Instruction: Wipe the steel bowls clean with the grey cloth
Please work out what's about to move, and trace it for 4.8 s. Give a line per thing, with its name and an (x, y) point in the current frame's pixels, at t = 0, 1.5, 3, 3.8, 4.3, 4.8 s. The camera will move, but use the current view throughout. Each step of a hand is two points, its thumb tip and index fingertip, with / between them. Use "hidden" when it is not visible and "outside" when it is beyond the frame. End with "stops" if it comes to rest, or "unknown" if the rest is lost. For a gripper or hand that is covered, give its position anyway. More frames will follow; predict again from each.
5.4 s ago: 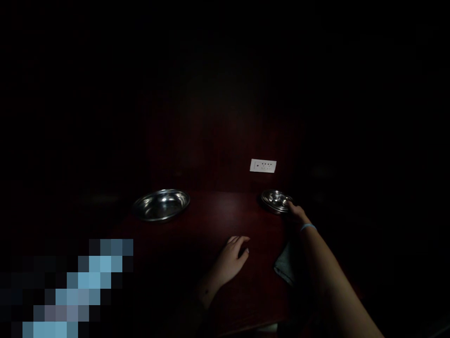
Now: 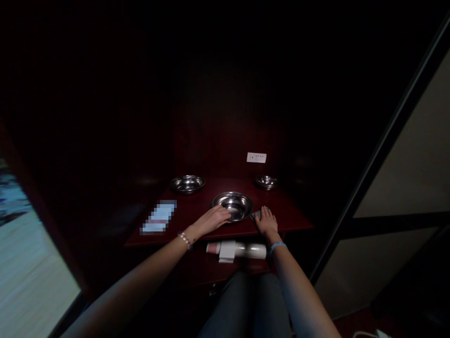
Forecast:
left hand: (232, 222)/(231, 224) (213, 209)/(208, 204) (217, 212)/(212, 212) (220, 213)/(220, 215) (221, 214)/(220, 217) (226, 216)/(223, 213)

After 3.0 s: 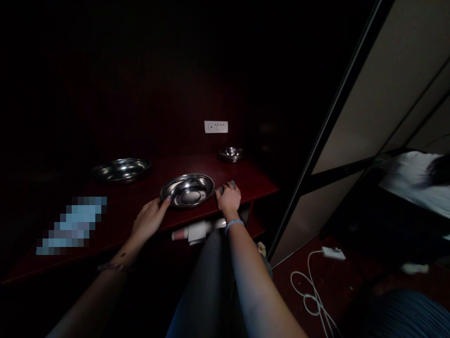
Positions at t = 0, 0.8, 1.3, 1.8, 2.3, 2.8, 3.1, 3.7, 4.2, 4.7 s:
large steel bowl: (188, 191) (192, 191) (192, 192) (193, 191) (194, 190) (192, 189) (189, 183) (189, 177) stops
grey cloth: (223, 189) (223, 189) (223, 189) (229, 190) (232, 187) (191, 202) (181, 209) (181, 192) (181, 198) (183, 199)
left hand: (169, 199)/(165, 201) (173, 200)/(175, 201) (174, 201)/(176, 204) (181, 201)/(179, 199) (181, 201)/(178, 199) (173, 202)/(175, 198) (175, 200)/(177, 203) (175, 187)/(178, 193) (166, 185)/(175, 192) (172, 188)/(174, 193)
right hand: (220, 189)/(223, 186) (220, 190)/(223, 186) (220, 191)/(225, 185) (217, 201)/(219, 189) (240, 192)/(234, 186) (192, 208)/(181, 201) (182, 218)/(174, 204) (183, 205)/(176, 189) (181, 206)/(175, 199) (185, 205)/(179, 199)

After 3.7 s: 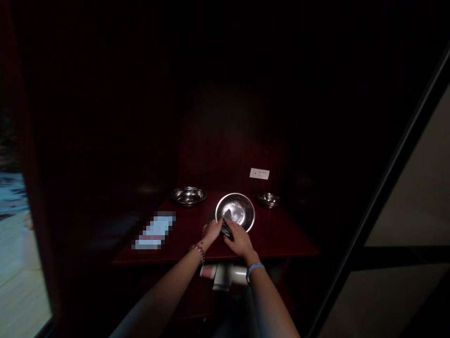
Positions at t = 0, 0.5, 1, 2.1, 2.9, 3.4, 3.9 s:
grey cloth: (227, 224) (227, 230) (228, 231) (230, 229) (239, 221) stops
right hand: (226, 238)/(224, 221) (226, 238)/(222, 229) (228, 238)/(224, 231) (231, 234)/(229, 231) (238, 233)/(239, 223) (236, 233)/(236, 221) (236, 233)/(234, 225)

